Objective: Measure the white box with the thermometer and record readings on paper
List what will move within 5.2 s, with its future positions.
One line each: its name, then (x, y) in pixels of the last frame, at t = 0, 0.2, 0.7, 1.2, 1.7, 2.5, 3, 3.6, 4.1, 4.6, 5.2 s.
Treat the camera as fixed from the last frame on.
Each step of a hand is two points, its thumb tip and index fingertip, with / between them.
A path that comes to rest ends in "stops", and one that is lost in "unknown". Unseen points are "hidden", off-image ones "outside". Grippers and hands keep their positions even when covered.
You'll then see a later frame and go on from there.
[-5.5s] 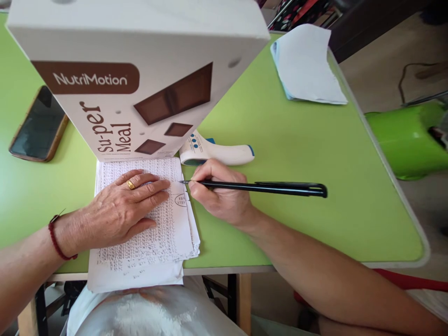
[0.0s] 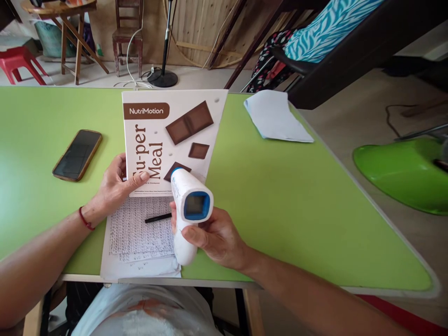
white NutriMotion box: (172, 140) (173, 141) (153, 119) (152, 125) (154, 129) stops
white and blue infrared thermometer: (189, 213) (189, 213) (221, 183) (199, 173) (202, 174) stops
black pen: (160, 217) (160, 217) (160, 217) (160, 217) (168, 212) (206, 193) (205, 194) (207, 195) (208, 195) (210, 195) (213, 195)
left hand: (151, 174)/(142, 160) (151, 174)/(141, 159) (135, 172)/(121, 146) (137, 170)/(121, 142) (137, 172)/(123, 145) (161, 214)/(169, 206) stops
right hand: (182, 230)/(182, 226) (182, 230)/(182, 226) (198, 209)/(210, 183) (196, 180)/(195, 164) (196, 207)/(190, 212) (184, 195)/(185, 198) (182, 195)/(183, 200) (183, 194)/(183, 199) stops

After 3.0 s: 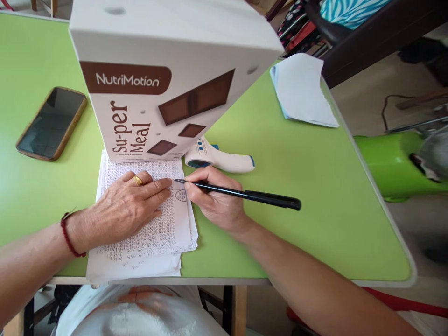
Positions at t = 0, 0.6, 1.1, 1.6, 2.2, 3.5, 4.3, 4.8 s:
white NutriMotion box: (165, 82) (165, 82) (165, 82) (165, 82) (165, 82) (165, 82) (165, 82) (158, 90)
black pen: (238, 192) (240, 193) (242, 193) (244, 193) (248, 193) (257, 195) (163, 218) (154, 223)
left hand: (160, 207)/(169, 196) (163, 205)/(168, 196) (162, 205)/(169, 195) (162, 206)/(169, 195) (161, 207)/(168, 195) (161, 208)/(168, 194) (108, 150)/(80, 122) (138, 153)/(107, 95)
right hand: (187, 183)/(188, 190) (188, 183)/(189, 189) (188, 183)/(191, 190) (190, 182)/(192, 188) (192, 182)/(193, 189) (197, 181)/(199, 187) (187, 202)/(182, 204) (211, 166)/(212, 144)

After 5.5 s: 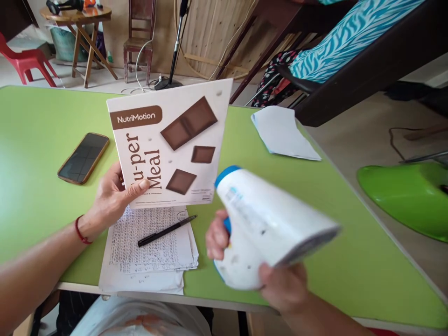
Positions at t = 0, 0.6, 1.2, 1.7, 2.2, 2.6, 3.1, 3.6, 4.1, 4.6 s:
white NutriMotion box: (169, 145) (177, 158) (178, 156) (177, 156) (179, 155) (170, 133) (154, 134) (159, 133) stops
white and blue infrared thermometer: (255, 233) (197, 224) (199, 224) (199, 224) (199, 225) (205, 199) (202, 177) (207, 183) stops
black pen: (167, 231) (167, 231) (167, 231) (167, 231) (167, 231) (167, 231) (167, 231) (167, 231) (235, 190) (235, 213)
left hand: (150, 181)/(144, 163) (158, 187)/(150, 167) (162, 199)/(150, 168) (161, 198)/(152, 172) (160, 195)/(149, 170) (151, 184)/(132, 149) (142, 176)/(125, 143) (131, 167)/(109, 151) (155, 215)/(164, 217) (168, 225)/(180, 220)
right hand: (255, 261)/(218, 219) (196, 245)/(185, 234) (196, 244)/(185, 235) (197, 242)/(182, 233) (198, 247)/(181, 231) (200, 226)/(194, 208) (199, 188)/(203, 172) (199, 202)/(193, 196) (203, 204)/(201, 204) (193, 206)/(196, 210)

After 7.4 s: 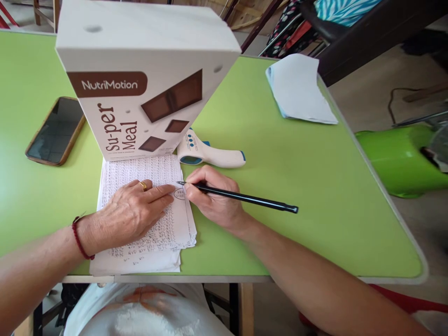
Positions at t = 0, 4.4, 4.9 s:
black pen: (237, 196) hidden (156, 219)

